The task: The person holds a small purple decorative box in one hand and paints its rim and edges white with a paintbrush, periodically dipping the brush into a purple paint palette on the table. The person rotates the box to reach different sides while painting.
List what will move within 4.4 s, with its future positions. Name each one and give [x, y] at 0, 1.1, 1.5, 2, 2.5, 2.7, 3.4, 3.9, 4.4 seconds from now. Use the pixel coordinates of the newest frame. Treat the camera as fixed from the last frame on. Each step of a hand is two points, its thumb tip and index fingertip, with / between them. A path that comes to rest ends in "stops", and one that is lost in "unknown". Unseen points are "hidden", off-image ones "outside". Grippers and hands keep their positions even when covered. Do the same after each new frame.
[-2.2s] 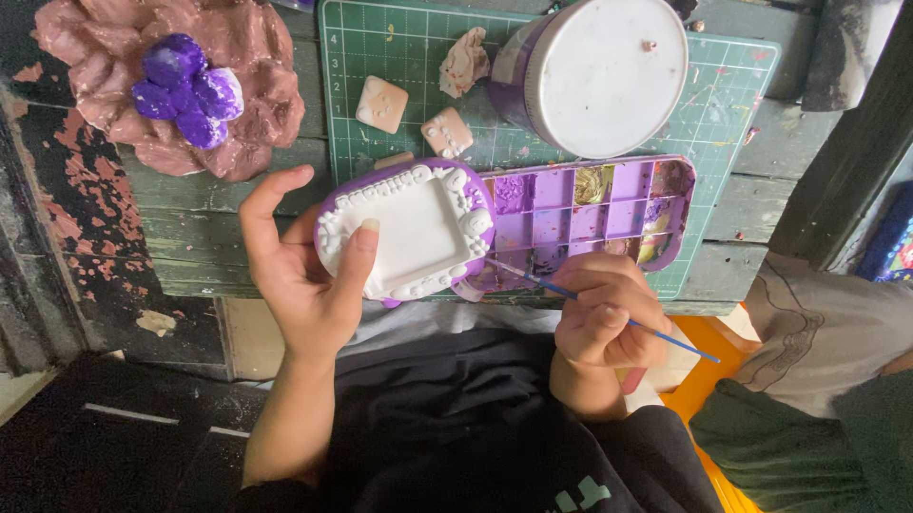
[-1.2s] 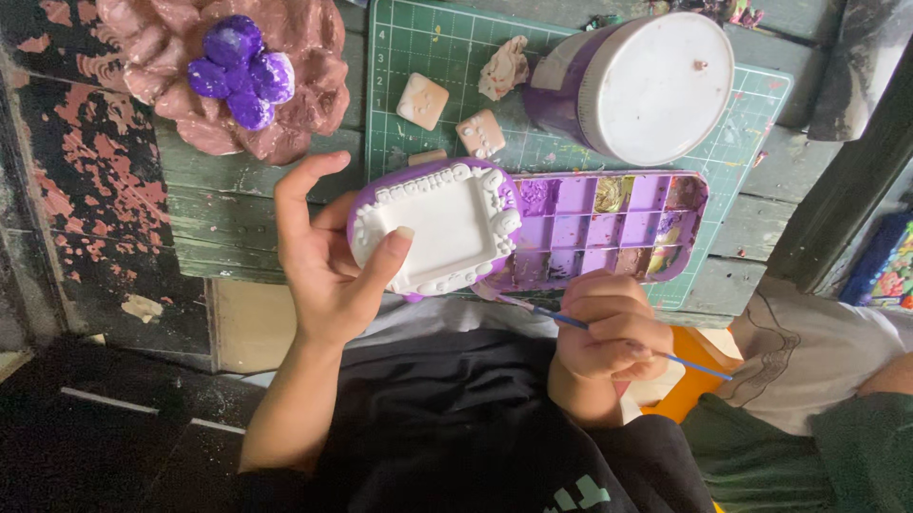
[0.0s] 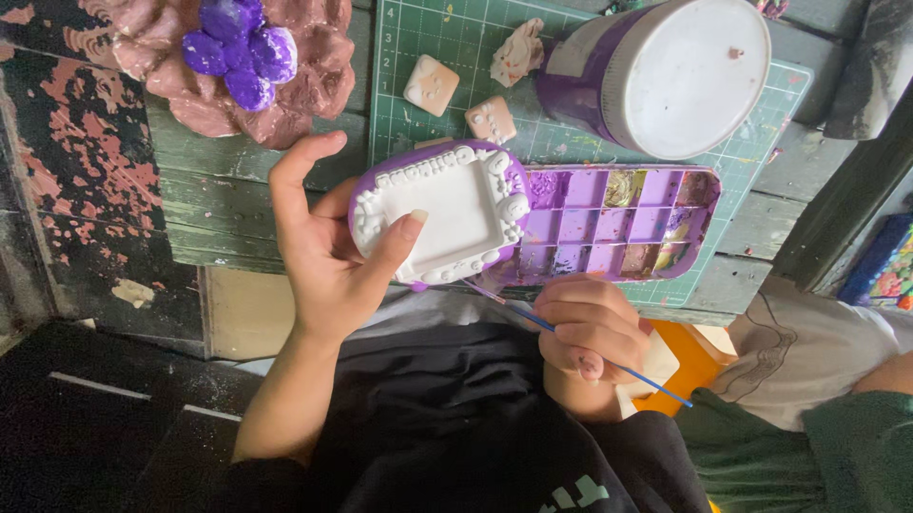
thin blue paintbrush: [576, 342] [561, 350] [563, 351] [557, 351] [564, 348] [564, 350] [561, 342] [576, 337] [566, 342]
right hand: [589, 363]/[566, 327] [564, 353]/[546, 337] [566, 360]/[544, 337] [562, 352]/[538, 334] [577, 351]/[547, 329] [579, 363]/[547, 335] [571, 339]/[542, 322] [596, 350]/[559, 326] [579, 349]/[548, 325]

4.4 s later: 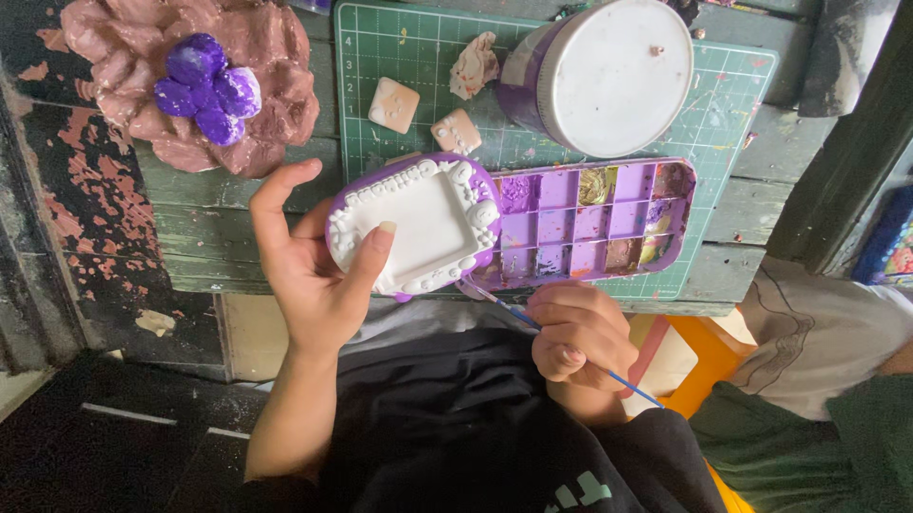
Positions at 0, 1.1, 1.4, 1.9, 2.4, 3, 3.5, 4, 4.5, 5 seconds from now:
purple and white decorative box: [414, 225] [411, 226] [409, 227] [410, 227] [413, 226] [420, 227] [424, 226] [422, 229] [409, 226] [413, 244]
thin blue paintbrush: [562, 342] [582, 339] [620, 287] [602, 282] [617, 287] [615, 317] [593, 329] [608, 330] [585, 313] [615, 307]
left hand: [385, 229]/[309, 175] [382, 231]/[304, 175] [370, 232]/[301, 175] [373, 244]/[301, 170] [372, 247]/[302, 174] [377, 241]/[306, 181] [384, 240]/[311, 179] [387, 244]/[316, 171] [390, 263]/[322, 161] [374, 244]/[326, 158]
right hand: [573, 348]/[546, 327] [609, 350]/[565, 326] [623, 285]/[598, 259] [601, 268]/[581, 252] [632, 292]/[600, 268] [633, 337]/[586, 310] [596, 344]/[568, 316] [643, 351]/[608, 317] [609, 335]/[581, 301] [626, 328]/[601, 298]

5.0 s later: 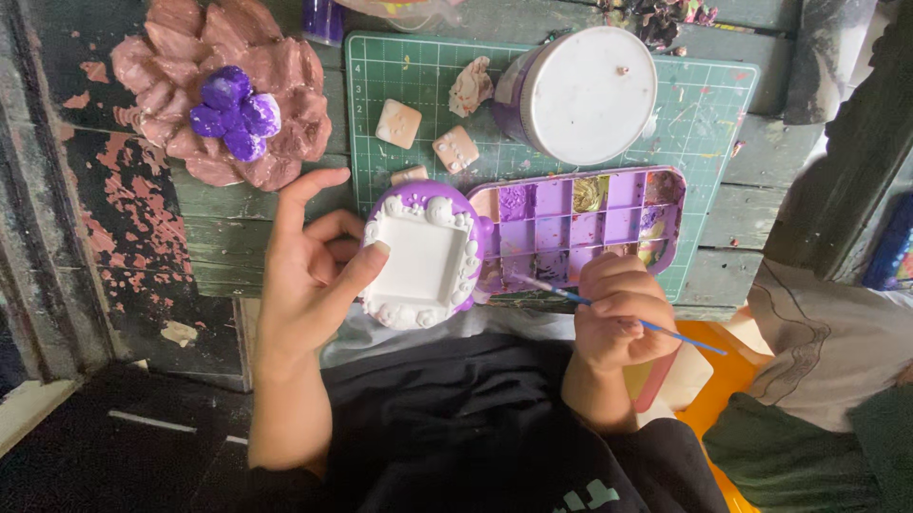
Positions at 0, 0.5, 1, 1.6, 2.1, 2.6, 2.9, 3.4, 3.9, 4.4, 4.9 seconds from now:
thin blue paintbrush: [616, 312] [595, 325] [592, 322] [589, 320] [585, 320] [585, 320] [583, 325] [589, 329] [590, 329] [633, 290] [604, 280]
left hand: [384, 254]/[339, 174] [385, 251]/[326, 181] [385, 251]/[319, 178] stops
right hand: [626, 332]/[602, 304] [592, 333]/[566, 305] [587, 326]/[562, 305] [581, 320]/[557, 298] [576, 321]/[557, 298] [578, 318]/[558, 297] [581, 321]/[559, 305] [583, 326]/[558, 308] [579, 321]/[558, 309] [635, 285]/[612, 266] [588, 249]/[577, 243]

